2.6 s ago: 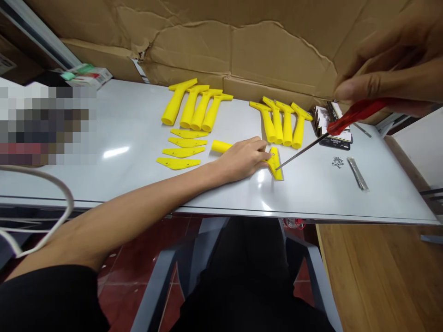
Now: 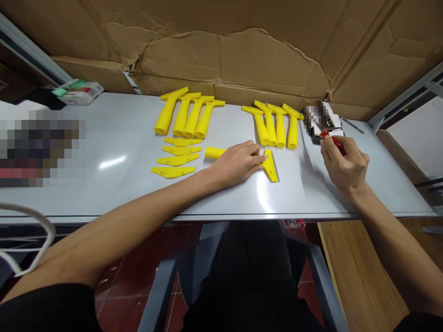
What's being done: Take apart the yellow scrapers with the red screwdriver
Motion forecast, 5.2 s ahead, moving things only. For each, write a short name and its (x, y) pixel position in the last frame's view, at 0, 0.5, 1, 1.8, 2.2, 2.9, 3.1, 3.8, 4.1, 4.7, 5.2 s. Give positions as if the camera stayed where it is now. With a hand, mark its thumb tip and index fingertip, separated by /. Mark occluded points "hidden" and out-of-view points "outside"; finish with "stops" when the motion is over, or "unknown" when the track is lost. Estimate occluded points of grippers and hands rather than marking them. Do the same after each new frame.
red-handled screwdriver: (330, 138) (332, 137) (321, 180) (345, 132) (313, 135) hidden hidden (313, 141) stops
yellow scraper handle: (241, 158) (241, 158) (241, 158) (241, 158) (241, 158) (241, 158) (241, 158) (254, 161) (253, 161) (258, 156) (258, 156)
left hand: (262, 165)/(262, 163) (264, 165)/(264, 160) (259, 143)/(261, 143) (298, 129)/(294, 134) (285, 125)/(281, 129) (271, 140)/(269, 145) (267, 140)/(265, 146) (254, 161)/(248, 157) (249, 167)/(247, 162) (251, 158)/(253, 154) (251, 159)/(257, 155)
right hand: (322, 145)/(323, 137) (333, 151)/(337, 143) (335, 194)/(334, 187) (347, 141)/(347, 135) (312, 142)/(305, 139) (292, 141)/(287, 139) (267, 142)/(258, 145) (342, 153)/(333, 151) (340, 148)/(334, 149) (279, 161)/(272, 154) (276, 160)/(272, 158)

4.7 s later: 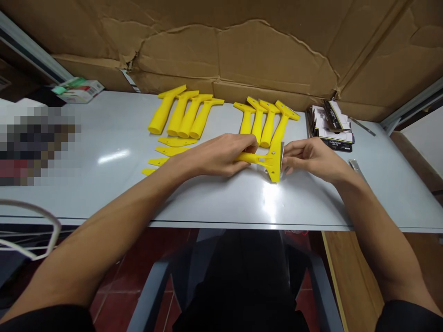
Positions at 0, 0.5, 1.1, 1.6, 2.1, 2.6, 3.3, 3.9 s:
yellow scraper handle: (255, 159) (254, 159) (255, 155) (245, 159) (243, 157) (243, 155) (242, 133) (238, 124)
yellow scraper clamp plate: hidden hidden (292, 174) (279, 171) stops
metal scraper blade: (282, 160) (282, 163) (288, 166) (289, 156) (292, 160) (284, 154) (279, 154) (271, 167)
left hand: (247, 161)/(250, 157) (248, 162)/(254, 158) (252, 162)/(255, 155) (240, 163)/(238, 161) (242, 166)/(240, 159) (241, 164)/(238, 155) (239, 139)/(234, 139) (236, 129)/(228, 132)
right hand: (277, 166)/(271, 157) (273, 165)/(271, 161) (278, 160)/(282, 162) (275, 160)/(280, 152) (277, 166)/(285, 161) (275, 161)/(282, 164) (284, 160)/(281, 157) (279, 153)/(271, 153)

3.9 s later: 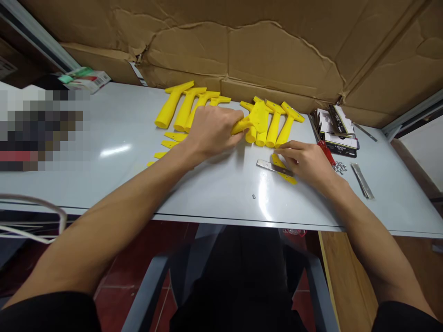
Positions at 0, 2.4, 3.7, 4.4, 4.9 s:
yellow scraper handle: (246, 124) (188, 103) stops
metal scraper blade: (274, 168) (272, 170) (245, 127) (373, 173) hidden
left hand: (243, 128)/(235, 130) (193, 98)/(187, 100) (238, 123)/(245, 130) (255, 149)/(262, 147) (262, 164)/(273, 163)
right hand: (284, 154)/(276, 154) (341, 165)/(336, 164) (298, 149)/(295, 152) (381, 187)/(380, 174) unknown

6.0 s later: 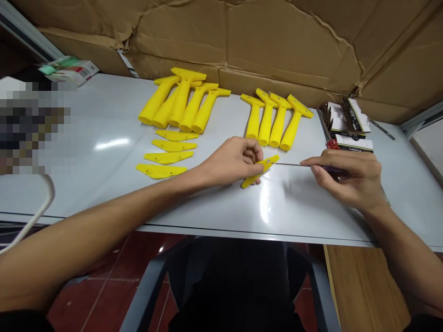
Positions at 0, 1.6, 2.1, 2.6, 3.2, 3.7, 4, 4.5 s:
yellow scraper clamp plate: (260, 171) (260, 156) (260, 159) (270, 183) (272, 178) (272, 171) (268, 170) (279, 167)
thin dark-handled screwdriver: (311, 167) (362, 139) (344, 160) (330, 158) (324, 162) (414, 133) hidden hidden
left hand: (261, 171)/(260, 166) (259, 157)/(263, 156) (262, 158)/(268, 158) (276, 183)/(272, 183) (282, 181)/(277, 183) (280, 172)/(272, 176) (273, 167)/(273, 172) (278, 171)/(281, 174)
right hand: (311, 165)/(300, 168) (363, 137)/(357, 135) (337, 167)/(337, 159) (327, 164)/(325, 155) (322, 172)/(315, 161) (403, 118)/(403, 110) unknown

